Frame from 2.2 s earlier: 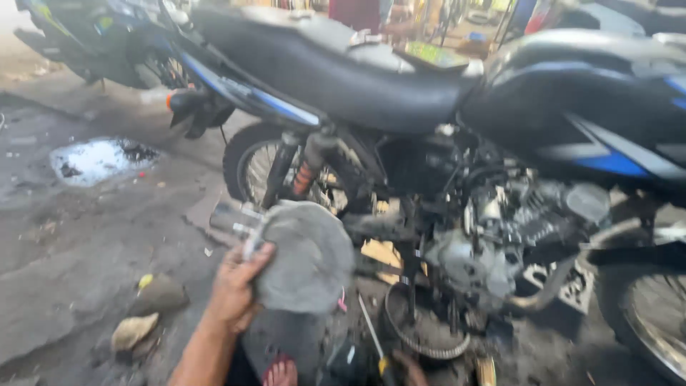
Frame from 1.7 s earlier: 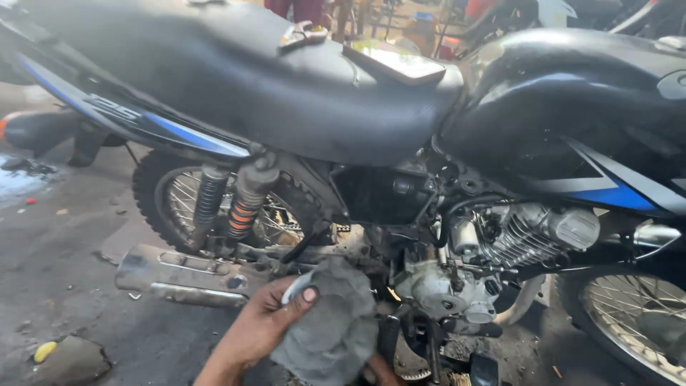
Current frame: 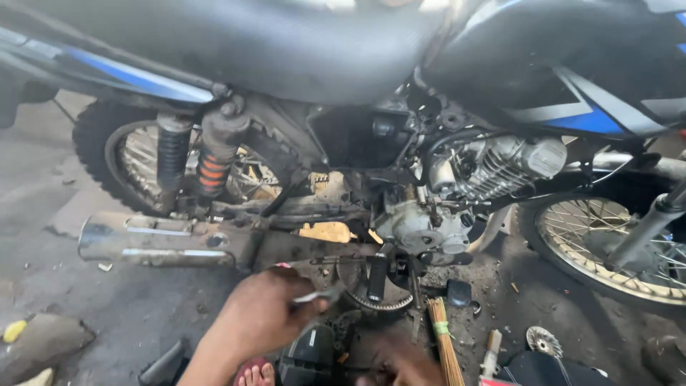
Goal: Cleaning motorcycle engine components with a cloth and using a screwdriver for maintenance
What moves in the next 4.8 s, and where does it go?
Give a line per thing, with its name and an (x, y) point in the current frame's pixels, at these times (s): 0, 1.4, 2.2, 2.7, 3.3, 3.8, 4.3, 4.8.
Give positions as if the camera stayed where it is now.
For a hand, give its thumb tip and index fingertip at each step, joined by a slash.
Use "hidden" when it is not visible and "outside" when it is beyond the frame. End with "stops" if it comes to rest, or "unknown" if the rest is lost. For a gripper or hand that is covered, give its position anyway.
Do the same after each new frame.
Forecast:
dirty grey-white cloth: (319, 297) (367, 141) (346, 269) (353, 289) (293, 311) (332, 158) (307, 154) (334, 123)
left hand: (323, 303)/(312, 304) (281, 292)/(276, 289) (267, 304)/(269, 292) (268, 315)/(270, 301) (252, 278)/(247, 269) (232, 266)/(231, 261) (243, 297)/(246, 287) (250, 309)/(252, 295)
right hand: (362, 378)/(373, 318) (337, 137)/(348, 153) (400, 217)/(403, 209) (349, 319)/(359, 297) (302, 324)/(300, 311) (337, 139)/(336, 131) (318, 170)/(327, 162) (337, 136)/(338, 146)

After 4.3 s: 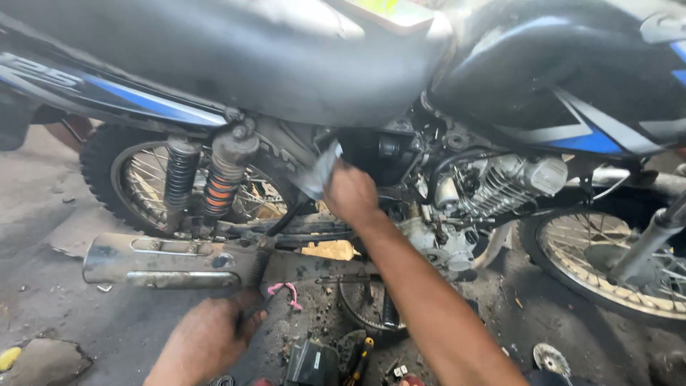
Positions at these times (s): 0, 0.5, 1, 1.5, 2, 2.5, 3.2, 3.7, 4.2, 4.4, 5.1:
dirty grey-white cloth: (319, 172) (343, 140) (357, 217) (341, 179) outside (309, 299) (304, 319) (338, 267) (327, 240) (313, 255) (361, 164)
black and yellow screwdriver: (359, 371) (359, 371) (359, 371) (359, 371) (359, 371) (359, 371) (363, 357) outside (523, 329) (478, 357) (430, 217)
left hand: (261, 317)/(262, 306) (268, 329)/(268, 314) (292, 320)/(293, 304) (267, 290)/(266, 287) outside/(355, 334) (291, 303)/(281, 305) (298, 309)/(287, 307) (322, 273)/(311, 259) (313, 241)/(309, 244) (305, 251)/(306, 254) (365, 177)/(352, 167)
right hand: (331, 187)/(339, 179) (346, 153)/(347, 162) (369, 213)/(369, 209) (348, 186)/(354, 186) outside/(367, 362) (367, 358)/(375, 352) (353, 378)/(362, 384) outside/(459, 385) (580, 371)/(580, 350) outside/(513, 370) (421, 240)/(427, 216)

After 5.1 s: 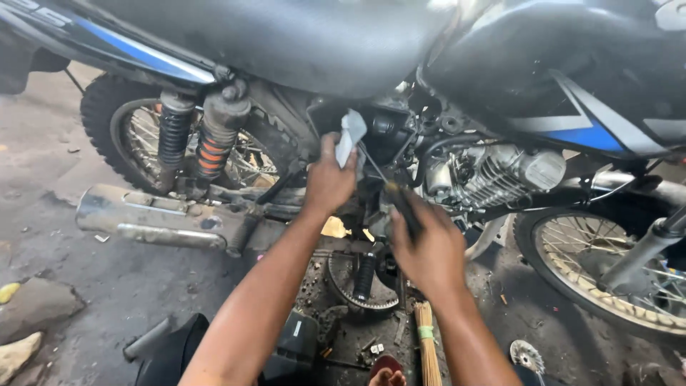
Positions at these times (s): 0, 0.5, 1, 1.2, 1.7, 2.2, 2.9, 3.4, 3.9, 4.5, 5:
dirty grey-white cloth: (349, 139) (343, 142) (348, 131) (349, 133) (349, 116) (343, 135) (335, 150) (337, 150) (344, 133) (331, 133) (350, 126)
black and yellow screwdriver: (390, 187) (379, 157) (361, 132) (355, 126) (361, 117) (355, 145) (394, 199) (353, 152) (346, 136) (369, 143) (362, 133)
left hand: (352, 153)/(341, 142) (338, 153)/(331, 139) (348, 153)/(344, 139) (355, 157)/(349, 138) (367, 133)/(369, 137) (362, 153)/(354, 160) (326, 155)/(322, 152) (335, 157)/(330, 138) (351, 152)/(357, 150) (328, 130)/(324, 117) (351, 142)/(346, 131)
right hand: (394, 216)/(402, 194) (395, 191)/(402, 175) (374, 158)/(385, 151) (376, 161)/(390, 151) (375, 135)/(390, 127) (372, 161)/(381, 150) (406, 213)/(408, 197) (365, 167)/(370, 170) (361, 158)/(369, 155) (373, 153)/(379, 157) (372, 143)/(382, 142)

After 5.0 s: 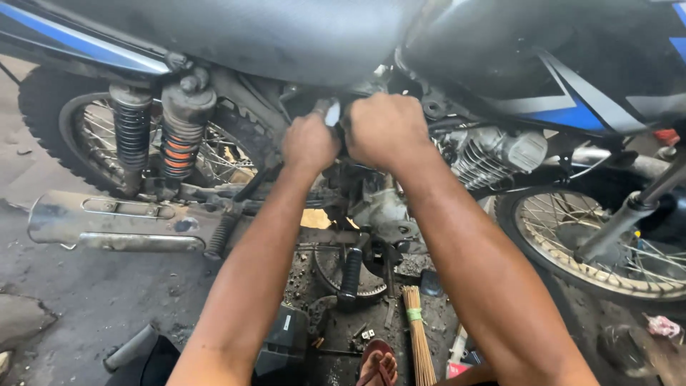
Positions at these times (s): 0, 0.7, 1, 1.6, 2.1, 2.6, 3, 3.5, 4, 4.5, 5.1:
dirty grey-white cloth: (330, 114) (319, 120) (349, 267) (340, 141) (342, 136) (335, 136) (336, 129) (334, 121) (323, 214) (341, 115) (325, 132)
black and yellow screwdriver: (344, 123) (337, 116) (355, 216) (417, 190) (436, 210) (362, 167) (353, 149) (363, 151) (422, 270) (435, 255) (403, 208)
left hand: (333, 131)/(326, 119) (354, 130)/(351, 123) (371, 218)/(358, 204) (330, 129)/(323, 97) (326, 131)/(335, 128) (320, 131)/(317, 128) (326, 151)/(317, 122) (347, 146)/(351, 150) (311, 233)/(298, 184) (340, 127)/(333, 135) (304, 145)/(306, 150)
right hand: (355, 132)/(365, 130) (355, 132)/(354, 124) (365, 221)/(378, 203) (426, 211)/(423, 185) (443, 239)/(448, 207) (364, 194)/(367, 178) (352, 172)/(355, 175) (365, 176)/(369, 170) (435, 294)/(433, 264) (448, 277)/(446, 253) (406, 237)/(413, 203)

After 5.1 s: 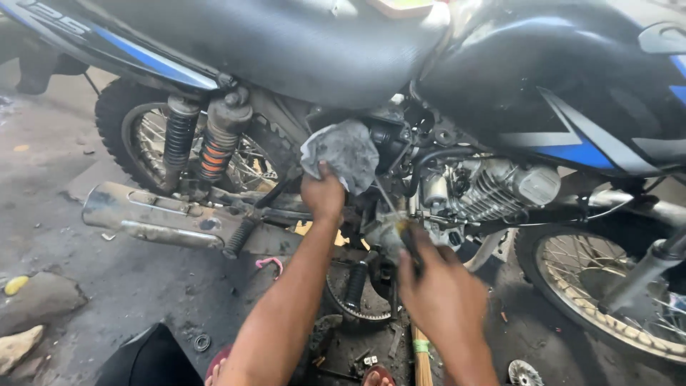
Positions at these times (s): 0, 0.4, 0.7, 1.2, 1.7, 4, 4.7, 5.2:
dirty grey-white cloth: (341, 153) (338, 161) (353, 158) (343, 154) (336, 129) (368, 164) (345, 141) (322, 175)
black and yellow screwdriver: (401, 226) (360, 169) (376, 184) (359, 187) (330, 152) (549, 329) (509, 295) (523, 305)
left hand: (321, 163)/(322, 169) (340, 174)/(319, 176) (353, 164)/(349, 170) (341, 174)/(322, 173) (362, 137)/(367, 140) (371, 160)/(366, 156) (342, 160)/(328, 145) (316, 188)/(298, 187)
right hand: (401, 254)/(411, 224) (359, 187)/(365, 192) (367, 213)/(382, 188) (349, 205)/(359, 204) (320, 162)/(328, 144) (528, 306)/(538, 303) (491, 273)/(495, 277) (505, 285)/(510, 280)

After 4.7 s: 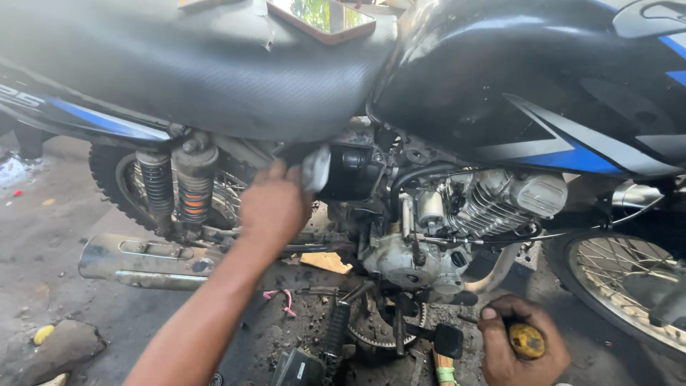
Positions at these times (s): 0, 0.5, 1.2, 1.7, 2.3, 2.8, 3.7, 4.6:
dirty grey-white cloth: (313, 169) (300, 206) (305, 167) (270, 157) (298, 169) (305, 173) (299, 166) (272, 244)
black and yellow screwdriver: (512, 335) (530, 347) (549, 368) outside outside outside outside outside
left hand: (312, 190)/(296, 176) (293, 221)/(276, 221) (309, 192)/(324, 169) (304, 179)/(296, 172) (332, 198)/(326, 188) (341, 186)/(340, 187) (333, 172)/(330, 173) (280, 213)/(258, 226)
right hand: (490, 307)/(495, 311) (506, 322)/(513, 315) (519, 340)/(519, 334) (525, 366)/(531, 361) (578, 385)/(583, 380) (570, 362)/(574, 357) outside outside

